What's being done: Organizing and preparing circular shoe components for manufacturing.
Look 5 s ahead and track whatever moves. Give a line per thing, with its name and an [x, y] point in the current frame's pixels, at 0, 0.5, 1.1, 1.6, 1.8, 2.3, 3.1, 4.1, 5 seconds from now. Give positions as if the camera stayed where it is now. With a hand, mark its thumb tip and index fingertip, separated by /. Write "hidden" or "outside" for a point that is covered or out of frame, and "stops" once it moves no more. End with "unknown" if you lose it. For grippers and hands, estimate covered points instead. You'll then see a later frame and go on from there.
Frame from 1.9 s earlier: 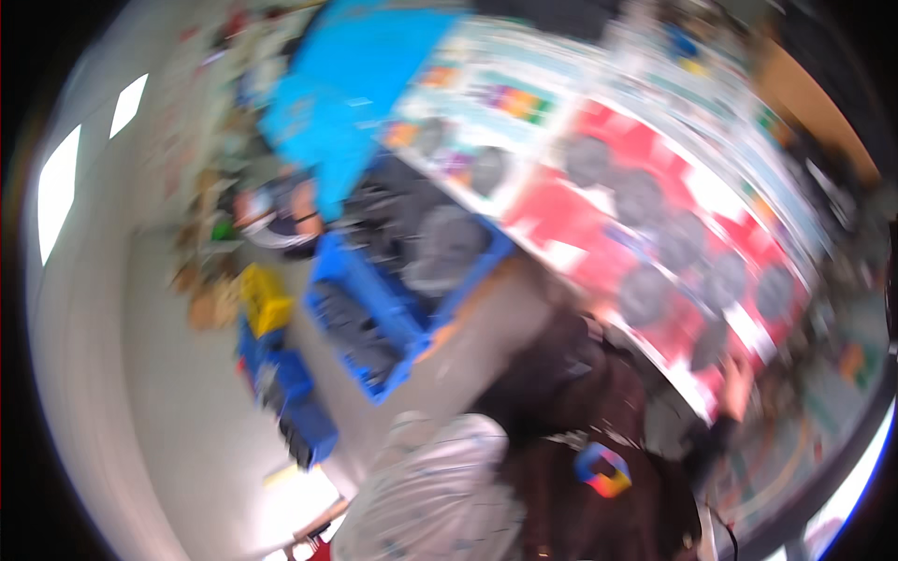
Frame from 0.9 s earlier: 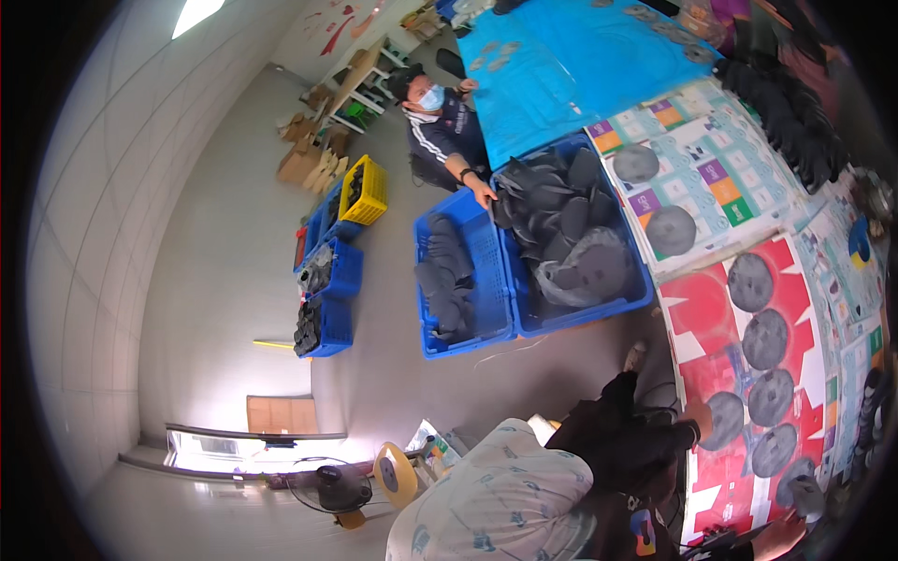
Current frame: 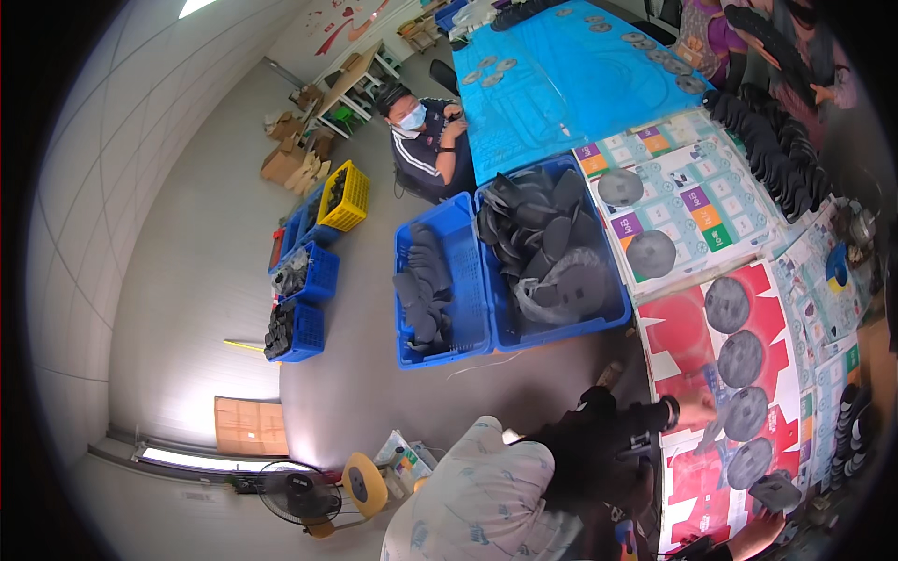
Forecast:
gray circular shoe component: [775, 492] [750, 372] [711, 215] [695, 235] stops
gray circular shoe component: [713, 428] [632, 246] [666, 145] [664, 169] stops
left hand: [713, 417]/[704, 418] [623, 266]/[622, 256] [647, 151]/[644, 147] [648, 175]/[647, 170] [649, 174]/[646, 172] [648, 176]/[644, 172] [649, 188]/[646, 185] [520, 220]/[512, 208] [578, 270]/[579, 249]
right hand: [770, 514]/[770, 506] [756, 393]/[766, 378] [725, 236]/[727, 232] [706, 261]/[710, 254] [704, 254]/[707, 253] [705, 252]/[709, 249] [723, 199]/[728, 201] [780, 246]/[786, 266] [772, 391]/[783, 388]

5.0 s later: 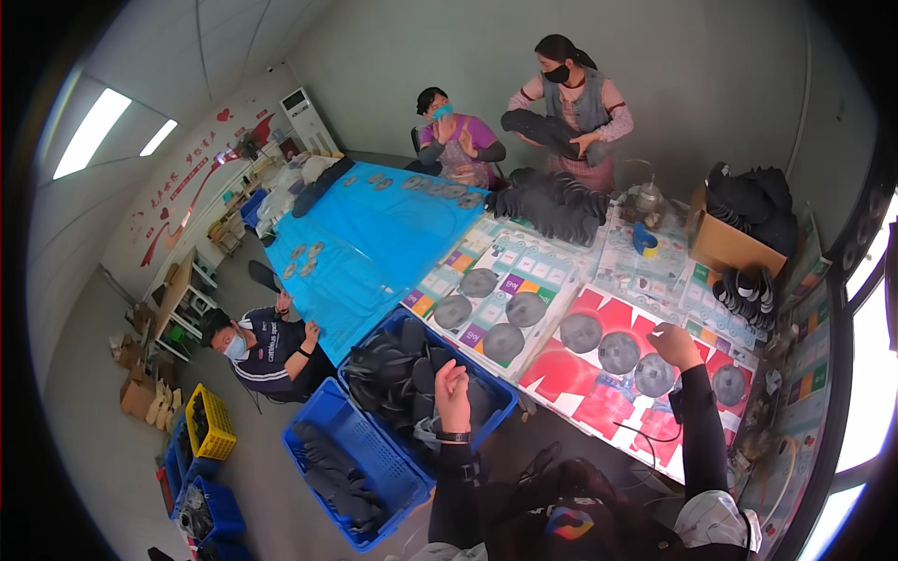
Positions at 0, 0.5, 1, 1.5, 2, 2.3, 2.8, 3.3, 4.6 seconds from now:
left hand: [463, 376]/[454, 362] [445, 406]/[444, 397] [530, 411]/[530, 390] [534, 430]/[544, 419] [459, 434]/[467, 429] [479, 423]/[486, 417] [451, 437]/[459, 431] [469, 422]/[476, 415] [459, 438]/[462, 431]
right hand: [651, 340]/[658, 332] [689, 349]/[694, 339] [639, 404]/[645, 408] [700, 359]/[707, 344] [685, 352]/[690, 350] [689, 343]/[693, 341] [670, 382]/[668, 383] [684, 360]/[690, 351] [580, 388]/[579, 392]

